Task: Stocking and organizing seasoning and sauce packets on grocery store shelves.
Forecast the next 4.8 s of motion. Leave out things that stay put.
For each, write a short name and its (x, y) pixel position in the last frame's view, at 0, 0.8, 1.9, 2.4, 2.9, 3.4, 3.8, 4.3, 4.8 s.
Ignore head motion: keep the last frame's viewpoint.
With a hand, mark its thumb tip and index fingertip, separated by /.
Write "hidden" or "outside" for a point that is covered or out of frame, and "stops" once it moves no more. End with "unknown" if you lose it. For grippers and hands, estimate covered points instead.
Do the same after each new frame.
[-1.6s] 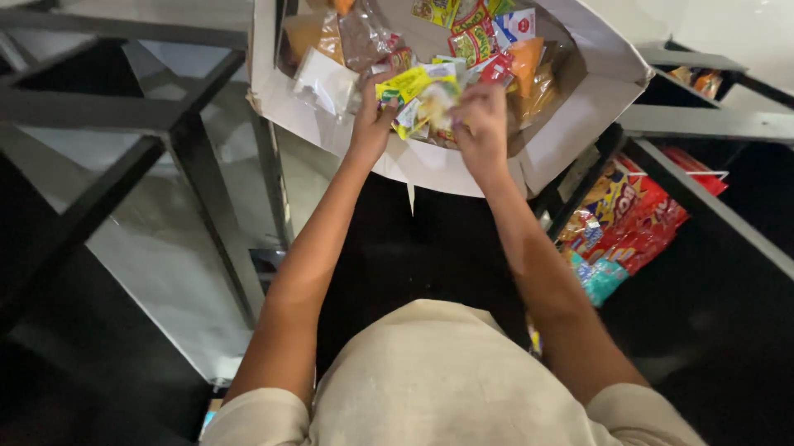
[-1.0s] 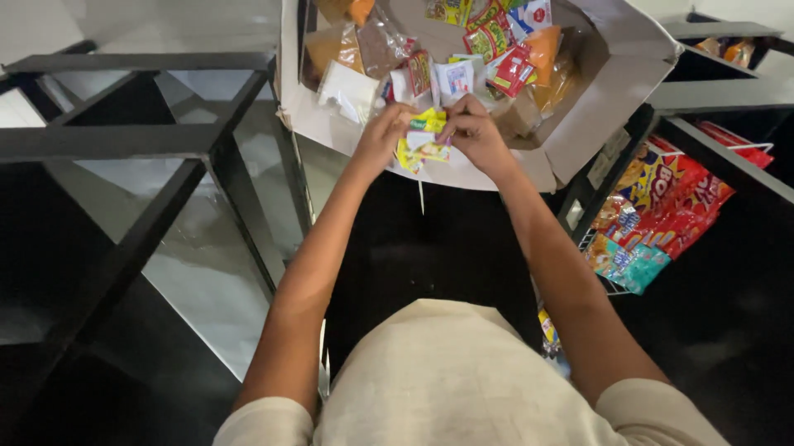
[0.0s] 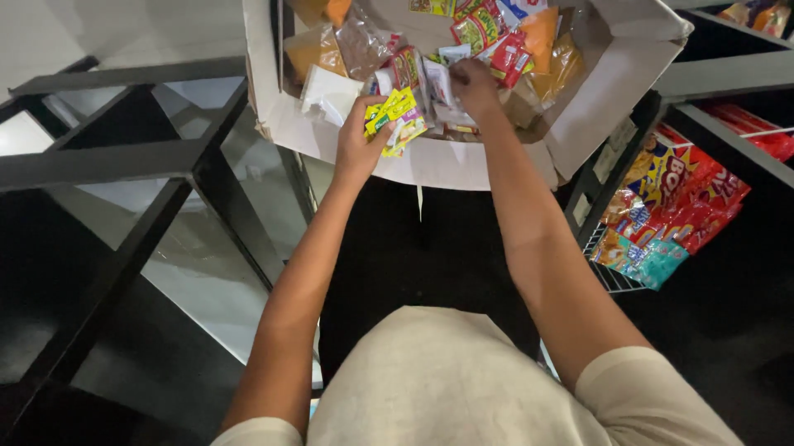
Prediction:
bunch of yellow Knorr packets: (395, 119) (420, 100) (325, 100) (334, 107) (340, 108) (341, 107) (345, 109) (356, 111) (386, 112)
bag of orange powder: (540, 37) (540, 37) (523, 41) (524, 47) stops
red Ginisa seasoning packet: (476, 28) (476, 28) (448, 43) (448, 49) hidden hidden hidden hidden hidden
white seasoning sachets: (440, 84) (449, 80) (449, 80) (436, 100) (447, 76) (412, 70) (451, 82) stops
left hand: (393, 124)/(381, 102) (398, 102)/(402, 79) (333, 112)/(283, 90) (342, 120)/(301, 94) (346, 121)/(309, 95) (347, 121)/(311, 95) (348, 124)/(322, 98) (365, 131)/(364, 113) (389, 126)/(383, 109)
right hand: (453, 81)/(455, 70) (432, 115)/(445, 94) (452, 80)/(459, 54) (458, 104)/(463, 79) (423, 146)/(397, 122) (437, 100)/(426, 90) (408, 130)/(407, 109) (422, 122)/(424, 111) (465, 109)/(458, 108)

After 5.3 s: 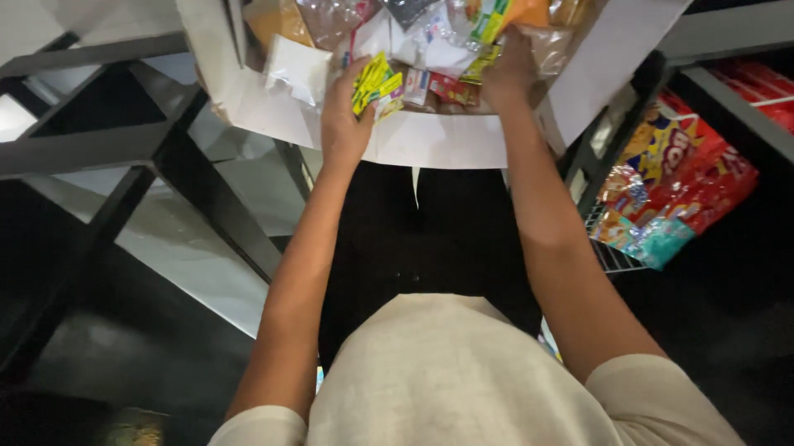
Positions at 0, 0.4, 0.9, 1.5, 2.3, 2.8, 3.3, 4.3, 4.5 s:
bunch of yellow Knorr packets: (376, 85) (388, 81) (390, 78) (422, 54) (399, 95) (399, 86) (415, 92) (381, 82) (371, 87)
yellow and purple Knorr packet: hidden hidden hidden hidden (465, 67) (479, 30) (423, 103) hidden hidden
white seasoning sachets: (437, 41) (419, 38) (427, 36) stops
left hand: (373, 103)/(362, 59) (388, 98)/(361, 52) (390, 89)/(342, 46) (420, 55)/(411, 33) (398, 96)/(386, 76) (392, 91)/(387, 66) (411, 94)/(397, 72) (378, 91)/(361, 72) (376, 99)/(354, 70)
right hand: (486, 59)/(504, 28) (433, 83)/(436, 54) (472, 21)/(470, 0) (434, 59)/(443, 17) (476, 65)/(483, 39) (503, 45)/(512, 32) (454, 80)/(463, 57) (404, 11)/outside outside

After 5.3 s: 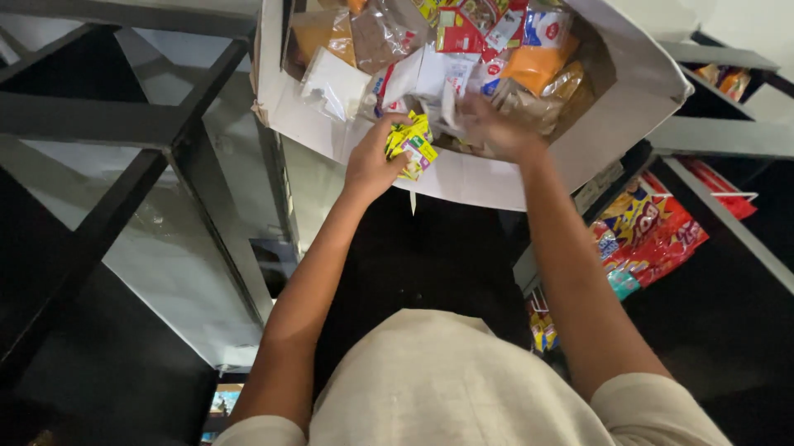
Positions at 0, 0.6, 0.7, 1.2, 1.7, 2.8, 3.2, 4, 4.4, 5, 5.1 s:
bunch of yellow Knorr packets: (411, 144) (409, 143) (409, 145) (401, 152) (363, 129) (357, 182) (362, 178) (395, 194) (394, 253) (348, 406) (347, 416)
yellow and purple Knorr packet: hidden hidden hidden hidden hidden (477, 128) (477, 128) (487, 94) (401, 266) (337, 443) (335, 441)
clear bag of white powder: (335, 84) (335, 84) (335, 84) (335, 84) (335, 84) (348, 80) (350, 102) (350, 102) hidden hidden hidden
white seasoning sachets: (454, 84) (413, 74) (420, 74) (458, 127) hidden hidden hidden hidden hidden hidden hidden
left hand: (408, 158)/(404, 122) (406, 157)/(403, 122) (406, 159)/(403, 124) (396, 163)/(395, 132) (363, 142)/(350, 113) (355, 189)/(344, 163) (359, 186)/(346, 161) (395, 201)/(376, 182) (391, 261)/(364, 244) (346, 410)/(326, 398) (341, 422)/(325, 410)
right hand: (466, 113)/(464, 101) (427, 87)/(438, 50) (423, 101)/(435, 52) (470, 127)/(473, 106) (434, 139)/(450, 94) (381, 100)/(347, 57) (496, 68)/(508, 37) (506, 99)/(510, 76) (416, 228)/(407, 187) (353, 410)/(337, 386) (347, 412)/(332, 393)

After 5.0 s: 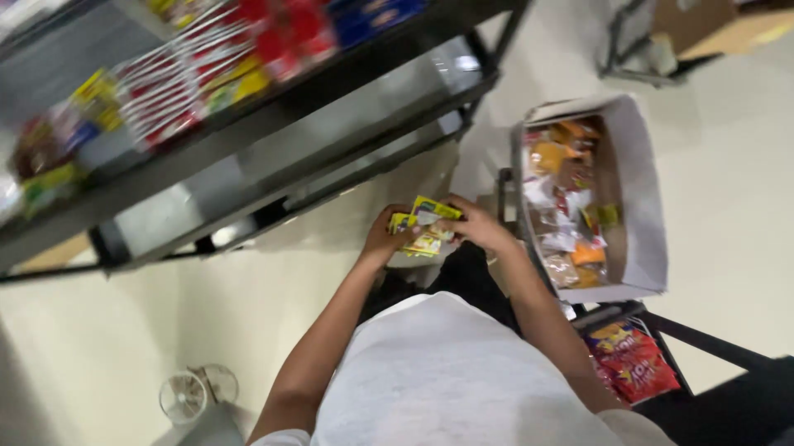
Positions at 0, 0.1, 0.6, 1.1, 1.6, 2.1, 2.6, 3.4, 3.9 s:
bunch of yellow Knorr packets: (412, 234) (377, 250) (250, 275) (148, 274) (76, 266) (59, 258) (86, 249) (75, 252) (53, 255)
yellow and purple Knorr packet: (434, 214) (394, 230) (244, 243) (155, 220) (47, 180) (45, 188) (36, 181) hidden hidden
yellow and purple Knorr packet: hidden hidden hidden hidden (49, 265) (32, 255) (39, 216) (9, 188) hidden
yellow and green Knorr packet: hidden hidden hidden hidden hidden hidden (81, 252) (71, 255) (1, 207)
left hand: (419, 229)/(410, 212) (379, 243)/(371, 227) (236, 266)/(236, 256) (127, 268)/(131, 261) (43, 266)/(59, 255) (39, 254)/(43, 244) (73, 241)/(68, 226) (51, 241)/(60, 233) (48, 258)/(35, 243)
right hand: (440, 226)/(439, 209) (403, 238)/(401, 222) (273, 243)/(270, 221) (181, 207)/(173, 196) (76, 160)/(42, 154) (53, 173)/(57, 167) (63, 198)/(61, 191) (26, 233)/(21, 211) (12, 182)/(0, 176)

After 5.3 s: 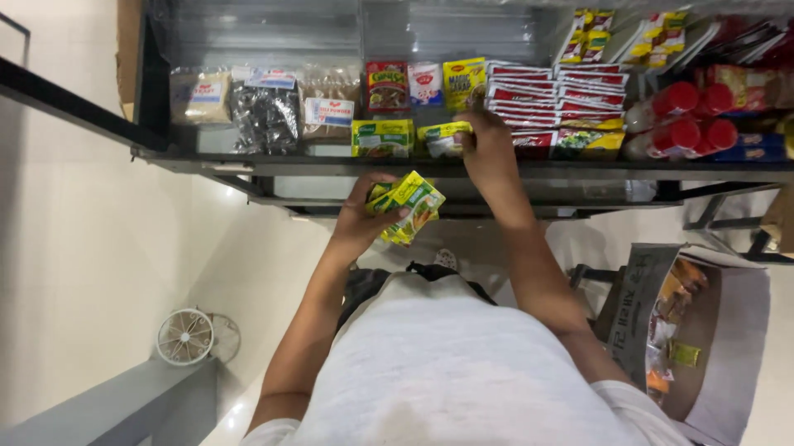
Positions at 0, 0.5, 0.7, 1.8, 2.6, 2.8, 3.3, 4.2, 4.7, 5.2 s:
bunch of yellow Knorr packets: (406, 206) (407, 203) (403, 211) (363, 190) (385, 207) (389, 211) (396, 187) (405, 202) (386, 177) (388, 186)
yellow and green Knorr packet: (411, 203) (411, 197) (419, 196) (381, 138) (386, 135) stops
yellow and purple Knorr packet: hidden hidden hidden hidden (380, 175) (397, 175) (459, 124) hidden hidden hidden
yellow and purple Knorr packet: hidden hidden hidden hidden hidden hidden (406, 169) (422, 173) (444, 141) (445, 137)
left hand: (406, 213)/(394, 183) (407, 207)/(393, 181) (410, 209)/(396, 182) (363, 179)/(368, 147) (374, 193)/(366, 160) (383, 206)/(374, 167) (388, 196)/(375, 167) (401, 197)/(389, 166) (381, 169)/(362, 151) (388, 170)/(366, 158)
right hand: (458, 135)/(460, 119) (447, 137)/(449, 118) (427, 165)/(428, 148) (409, 137)/(412, 115) (401, 173)/(406, 155) (426, 161)/(428, 155) (488, 120)/(487, 117) (445, 154)/(440, 139) (458, 138)/(460, 122) (414, 177)/(427, 159)

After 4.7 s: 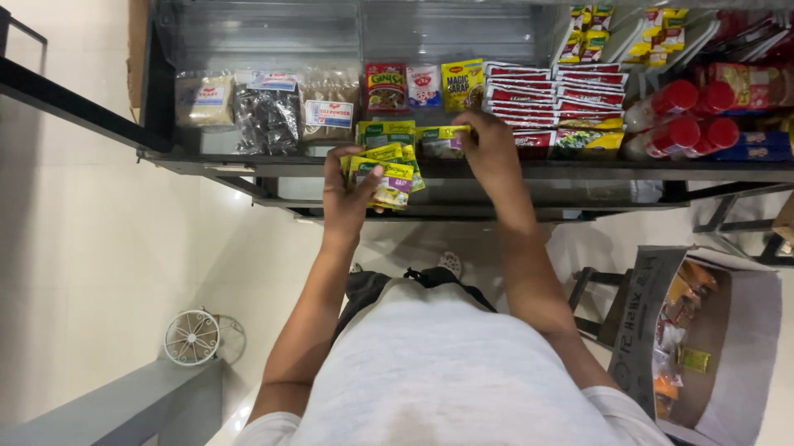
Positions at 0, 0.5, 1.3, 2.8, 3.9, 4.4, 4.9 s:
bunch of yellow Knorr packets: (386, 177) (388, 186) (394, 178) (384, 149) (375, 120) (377, 133) (377, 133)
yellow and purple Knorr packet: (382, 182) (395, 180) (439, 141) hidden hidden hidden hidden
stack of yellow and purple Knorr packets: hidden hidden hidden hidden (431, 135) (527, 107) (522, 115)
left hand: (380, 169)/(361, 152) (387, 170)/(365, 158) (387, 175)/(369, 164) (372, 142)/(357, 119) (349, 111)/(350, 98) (435, 105)/(443, 81) (447, 114)/(446, 106)
right hand: (457, 138)/(459, 122) (413, 177)/(425, 158) (450, 141)/(458, 121) (405, 144)/(408, 128) (432, 136)/(442, 121) (536, 97)/(537, 95) (532, 105)/(533, 106)

